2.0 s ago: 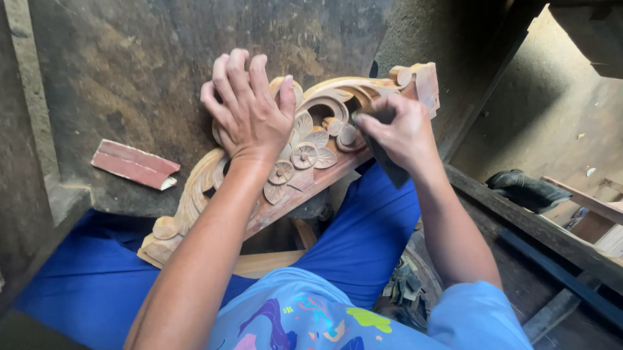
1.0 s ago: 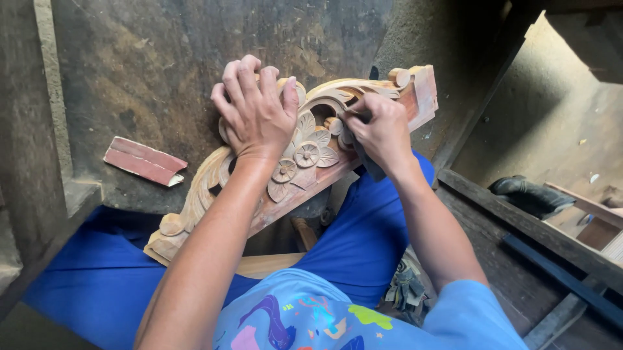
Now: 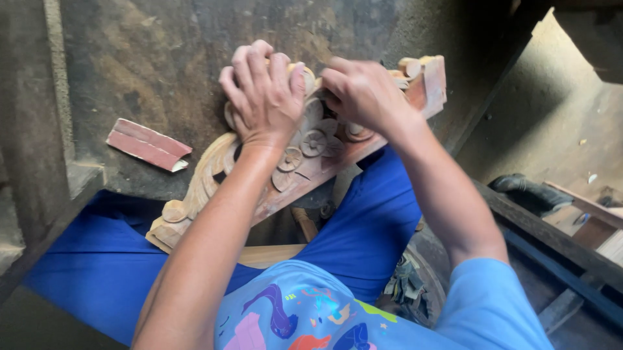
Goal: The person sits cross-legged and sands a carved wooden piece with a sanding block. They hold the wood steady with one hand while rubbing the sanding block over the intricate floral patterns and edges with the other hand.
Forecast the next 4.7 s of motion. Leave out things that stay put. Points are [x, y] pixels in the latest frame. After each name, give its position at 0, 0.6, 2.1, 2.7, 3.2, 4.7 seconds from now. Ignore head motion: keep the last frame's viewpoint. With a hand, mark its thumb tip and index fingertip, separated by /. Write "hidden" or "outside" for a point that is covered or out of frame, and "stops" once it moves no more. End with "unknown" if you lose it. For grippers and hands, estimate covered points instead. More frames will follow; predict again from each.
carved floral wooden panel: [303, 152] [307, 153] [309, 156] [306, 154] [306, 148] [321, 167]
folded gray and yellow sandpaper: [373, 149] [382, 148] [355, 159] [375, 162] [376, 163] [469, 152]
left hand: [299, 65]/[281, 67] [304, 66]/[288, 70] [305, 68]/[289, 75] [302, 68]/[290, 73] [303, 62]/[291, 65] [280, 176]/[256, 155]
right hand: [328, 87]/[338, 91] [374, 101]/[379, 101] [366, 114]/[366, 110] [376, 126]/[378, 119] [351, 115]/[363, 112] [467, 149]/[472, 146]

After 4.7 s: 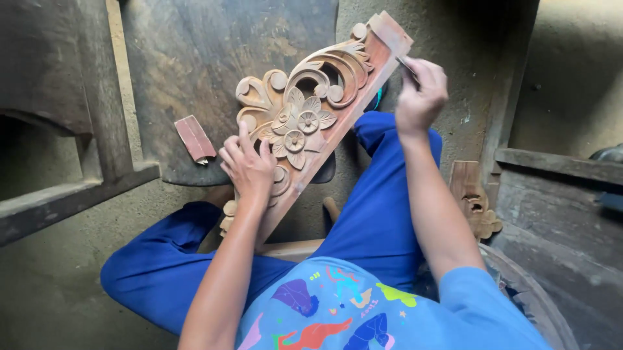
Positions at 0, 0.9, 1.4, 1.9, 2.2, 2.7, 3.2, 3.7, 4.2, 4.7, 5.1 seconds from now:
folded gray and yellow sandpaper: [407, 68] [370, 91] [351, 102] [353, 102] [354, 119] [365, 126] [376, 133] [388, 202] [369, 226] [364, 250] [366, 201]
reddish folded sandpaper: [195, 139] [195, 139] [195, 139] [195, 139] [195, 139] [195, 139] [195, 139] [124, 40] [131, 52] stops
left hand: [266, 141]/[241, 125] [282, 69]/[267, 58] [279, 65]/[268, 58] [280, 68]/[267, 60] [280, 71]/[267, 62] [279, 69]/[269, 62] [270, 81]/[257, 68] [192, 60]/[154, 38] [351, 246]/[362, 223] [330, 249]/[341, 242] [284, 201]/[241, 173]
right hand: [404, 67]/[404, 60] [320, 70]/[317, 61] [365, 93]/[345, 89] [350, 85]/[362, 85] [346, 89]/[359, 91] [336, 64]/[350, 63] [367, 110]/[377, 109] [395, 181]/[402, 181] [364, 223]/[373, 197] [366, 233]/[358, 210] [366, 179]/[370, 174]

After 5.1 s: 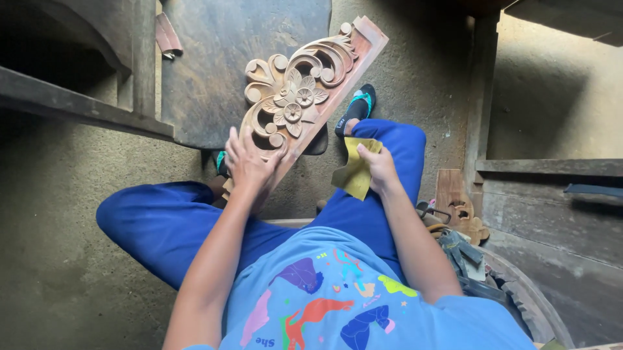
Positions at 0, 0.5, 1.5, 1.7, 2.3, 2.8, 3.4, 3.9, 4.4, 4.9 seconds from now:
carved floral wooden panel: [299, 105] [296, 112] [305, 118] stops
folded gray and yellow sandpaper: [356, 167] [355, 110] [343, 65] [337, 69] [327, 84] [328, 94] [326, 92] [328, 94] [332, 81] [331, 80]
left hand: [283, 156]/[248, 128] [280, 140]/[257, 114] [295, 62]/[274, 58] [294, 55]/[272, 60] stops
right hand: [356, 146]/[359, 144] [349, 90]/[357, 86] [335, 59]/[343, 55] [329, 52]/[335, 50] [322, 64]/[328, 66] [326, 72]/[332, 75] [328, 68]/[333, 73] [322, 78]/[329, 76] [326, 70]/[338, 69] [322, 67]/[338, 70]

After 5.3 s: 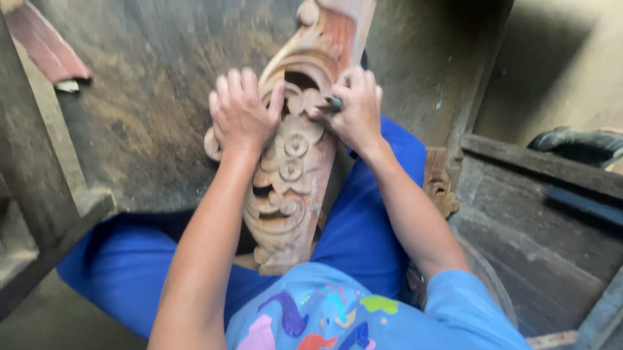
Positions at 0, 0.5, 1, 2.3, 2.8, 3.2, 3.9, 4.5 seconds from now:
carved floral wooden panel: [293, 157] [293, 157] [294, 156] [269, 163] [275, 148] stops
folded gray and yellow sandpaper: [331, 105] [339, 106] [332, 136] [295, 136] [307, 126] [312, 115] [290, 131] [315, 156]
left hand: [280, 82]/[251, 89] [283, 91]/[251, 92] [283, 91]/[253, 92] [283, 142]/[289, 126] [298, 125]/[305, 112] [303, 121]/[305, 121] [287, 146]/[293, 128] [300, 106]/[291, 102]
right hand: [305, 111]/[337, 109] [329, 86]/[343, 89] [325, 103]/[334, 109] [299, 212]/[319, 161] [314, 36]/[323, 22] [314, 25]/[316, 28] [314, 22]/[317, 24] [315, 21]/[316, 21]

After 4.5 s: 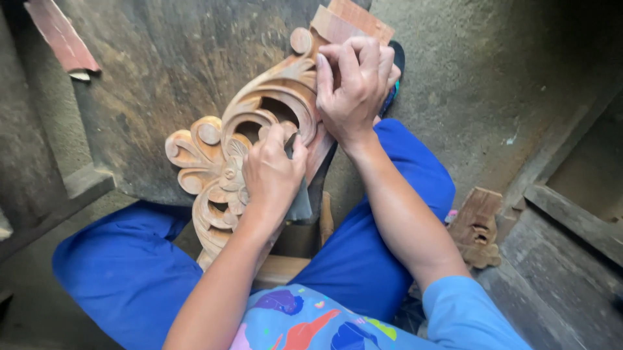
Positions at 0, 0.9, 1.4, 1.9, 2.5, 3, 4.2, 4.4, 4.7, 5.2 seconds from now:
carved floral wooden panel: [263, 175] [257, 169] [251, 191] [246, 191] [217, 195] [218, 194] [227, 194] [229, 194] [232, 194] [236, 192]
folded gray and yellow sandpaper: [300, 199] [312, 193] [390, 133] [323, 132] [313, 112] [309, 106] [316, 132] [323, 164] [317, 162] [295, 100]
left hand: [297, 141]/[289, 134] [279, 181]/[271, 186] [313, 168]/[306, 147] [201, 113]/[180, 97] [181, 116]/[173, 98] [184, 115]/[184, 113] [186, 115]/[191, 125] [189, 115]/[190, 125] [190, 115]/[190, 126] [194, 115]/[193, 122]
right hand: [321, 55]/[324, 55] [316, 241]/[306, 173] [392, 115]/[403, 105] [310, 133]/[319, 123] [301, 115]/[308, 108] [297, 109]/[311, 105] [304, 99]/[311, 97] [311, 126]/[319, 123] [307, 128]/[314, 126] [275, 91]/[299, 82]

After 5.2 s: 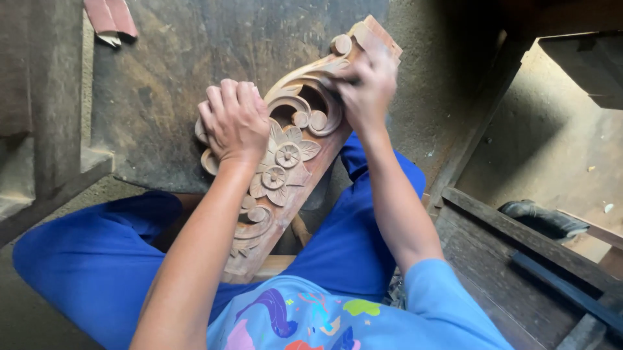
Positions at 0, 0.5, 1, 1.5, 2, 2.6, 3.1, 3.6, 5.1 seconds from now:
folded gray and yellow sandpaper: [336, 87] [329, 82] [377, 80] [365, 63] hidden hidden [363, 70] [333, 78] [374, 98]
right hand: [320, 79]/[340, 74] [314, 84]/[325, 72] [298, 77]/[301, 73] [297, 75]/[300, 76] [321, 84]/[333, 76] [321, 98]/[324, 79] [287, 74]/[293, 77] [273, 97]/[272, 100] [318, 114]/[319, 115]

